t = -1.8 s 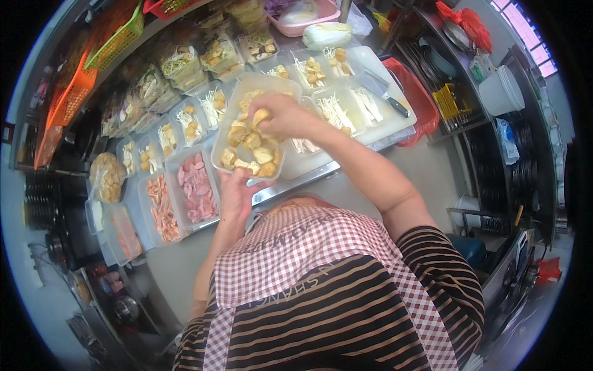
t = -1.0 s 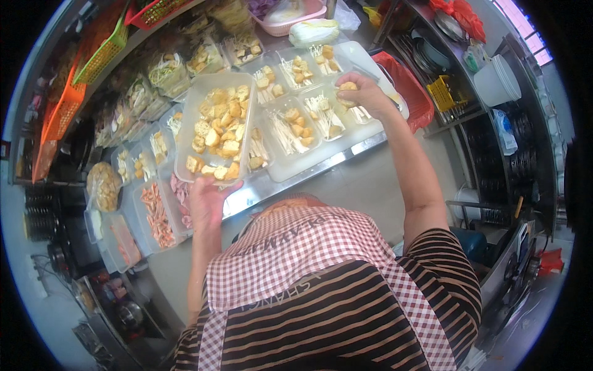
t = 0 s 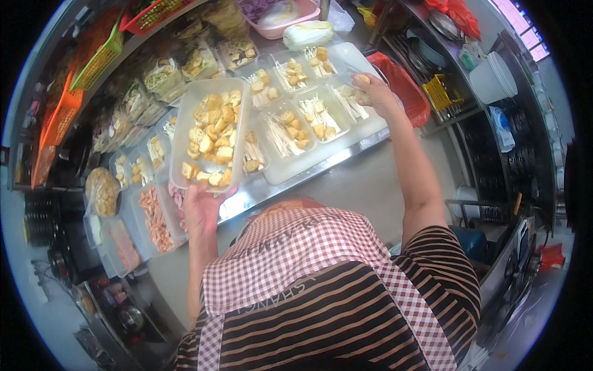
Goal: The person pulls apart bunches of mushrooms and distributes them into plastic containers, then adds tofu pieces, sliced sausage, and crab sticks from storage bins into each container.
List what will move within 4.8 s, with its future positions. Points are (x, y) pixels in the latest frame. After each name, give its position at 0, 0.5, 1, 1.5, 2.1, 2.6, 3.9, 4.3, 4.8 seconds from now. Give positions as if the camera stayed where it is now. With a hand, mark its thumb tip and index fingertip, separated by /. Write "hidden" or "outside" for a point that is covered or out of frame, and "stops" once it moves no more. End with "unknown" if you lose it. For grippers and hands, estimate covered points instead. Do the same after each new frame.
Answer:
clear bin of fried tofu puffs: (211, 135) (218, 134) (99, 196) (132, 241) (131, 229) stops
handful of fried tofu puffs: (361, 83) (353, 109) (353, 109) (353, 109) (353, 109) hidden hidden hidden hidden
small bunch of crab stick strips: hidden hidden hidden hidden hidden (172, 226) (121, 173) stops
small bunch of crab stick strips: hidden hidden hidden hidden hidden hidden hidden (159, 223) (140, 186)
left hand: (199, 183)/(204, 182) (206, 186)/(207, 167) (114, 238)/(113, 227) (136, 266)/(140, 262) (169, 241)/(173, 234) (171, 241)/(169, 242) (172, 242)/(166, 242) stops
right hand: (353, 79)/(352, 78) (371, 65)/(365, 68) (390, 63)/(377, 59) (303, 98)/(297, 98) (189, 209)/(184, 206) (171, 233)/(158, 231) (139, 204)/(139, 196) (159, 224)/(149, 222) (138, 192)/(134, 193)

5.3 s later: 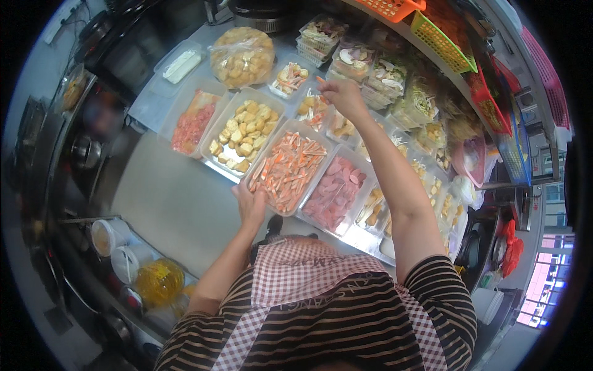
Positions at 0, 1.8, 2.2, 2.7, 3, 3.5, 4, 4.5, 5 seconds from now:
clear bin of crab sticks: (289, 168) (269, 185) (266, 185) (270, 187) (294, 195) (294, 192) (297, 194) (299, 194) (302, 188)
small bunch of crab stick strips: hidden hidden hidden (282, 165) (314, 173) (317, 178) (369, 103) (344, 123) (344, 123)
small bunch of crab stick strips: hidden hidden hidden hidden hidden hidden hidden (315, 180) (326, 164)
left hand: (261, 187)/(247, 176) (249, 216)/(244, 199) (254, 213)/(239, 194) (242, 230)/(240, 197) (263, 221)/(262, 194) (260, 205)/(265, 190) (261, 209)/(265, 186) (269, 213)/(269, 185) (270, 207)/(269, 177)
right hand: (325, 92)/(319, 87) (324, 101)/(325, 98) (268, 187)/(266, 162) (287, 184)/(281, 168) (321, 186)/(313, 166) (322, 188)/(315, 178) (366, 111)/(362, 105) (326, 185)/(327, 170) (325, 179)/(324, 165)

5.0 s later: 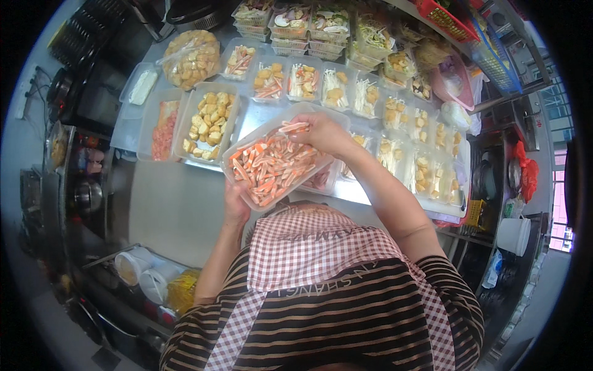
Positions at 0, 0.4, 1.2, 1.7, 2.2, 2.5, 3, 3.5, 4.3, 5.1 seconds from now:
clear bin of crab sticks: (280, 158) (279, 157) (276, 157) (279, 158) (278, 160) (275, 159) (274, 155) (298, 148) (331, 150) (340, 145)
small bunch of crab stick strips: (295, 127) (343, 69) (336, 93) stops
small bunch of crab stick strips: hidden hidden hidden hidden hidden (282, 145) (291, 131) (375, 75) (370, 96) (370, 96)
small bunch of crab stick strips: hidden hidden hidden hidden hidden hidden hidden hidden (314, 150) (420, 91)
left hand: (244, 182)/(240, 156) (244, 183)/(239, 160) (243, 183)/(240, 158) (244, 186)/(242, 161) (242, 187)/(240, 168) (247, 183)/(243, 161) (241, 177)/(243, 157) (261, 170)/(258, 145) (300, 164)/(296, 139) (306, 157)/(302, 134)
right hand: (292, 140)/(288, 127) (340, 77)/(337, 67) (295, 150)/(288, 143) (314, 65)/(313, 60) (333, 80)/(341, 81) (283, 150)/(287, 133) (284, 141)/(285, 137) (372, 78)/(368, 74) (316, 158)/(314, 141) (413, 91)/(406, 89)

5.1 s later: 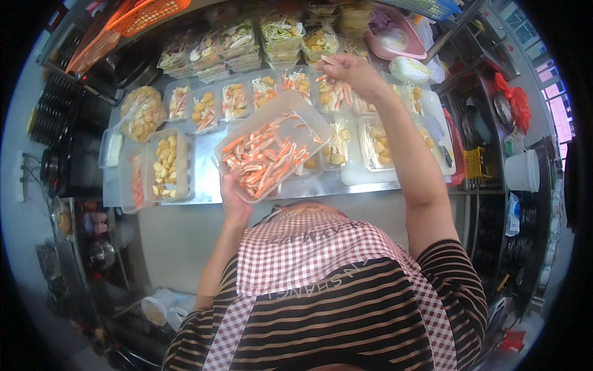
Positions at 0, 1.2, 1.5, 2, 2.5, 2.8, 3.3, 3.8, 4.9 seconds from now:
clear bin of crab sticks: (272, 148) (246, 165) (258, 163) (251, 165) (187, 181) (197, 178) (205, 165) stops
small bunch of crab stick strips: (332, 63) (328, 94) (325, 94) (327, 92) (339, 73) (330, 81) (296, 111) (319, 118) (341, 127)
left hand: (237, 172)/(235, 151) (213, 197)/(213, 175) (222, 194)/(221, 173) (218, 200)/(217, 179) (180, 217)/(179, 198) (184, 203)/(187, 191) (299, 128)/(293, 122) (314, 123)/(318, 129) (337, 124)/(341, 126)
right hand: (322, 68)/(319, 68) (326, 78)/(318, 75) (330, 95)/(323, 90) (329, 95)/(328, 88) (334, 71)/(333, 74) (328, 82)/(325, 84) (297, 120)/(300, 117) (324, 121)/(326, 122) (346, 120)/(345, 119)

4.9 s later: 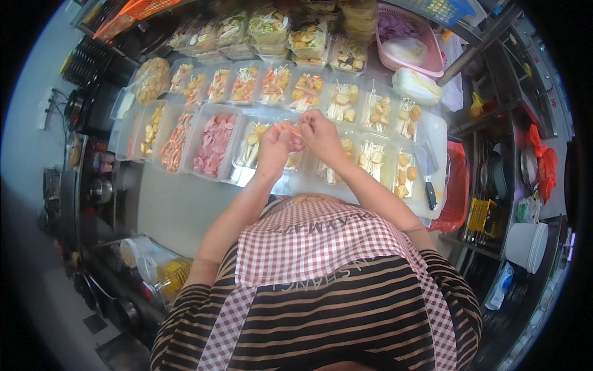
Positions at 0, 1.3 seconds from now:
small bunch of crab stick strips: (293, 130) (295, 93)
left hand: (289, 126)/(296, 128) (297, 94)/(304, 93)
right hand: (302, 123)/(304, 122) (304, 94)/(308, 88)

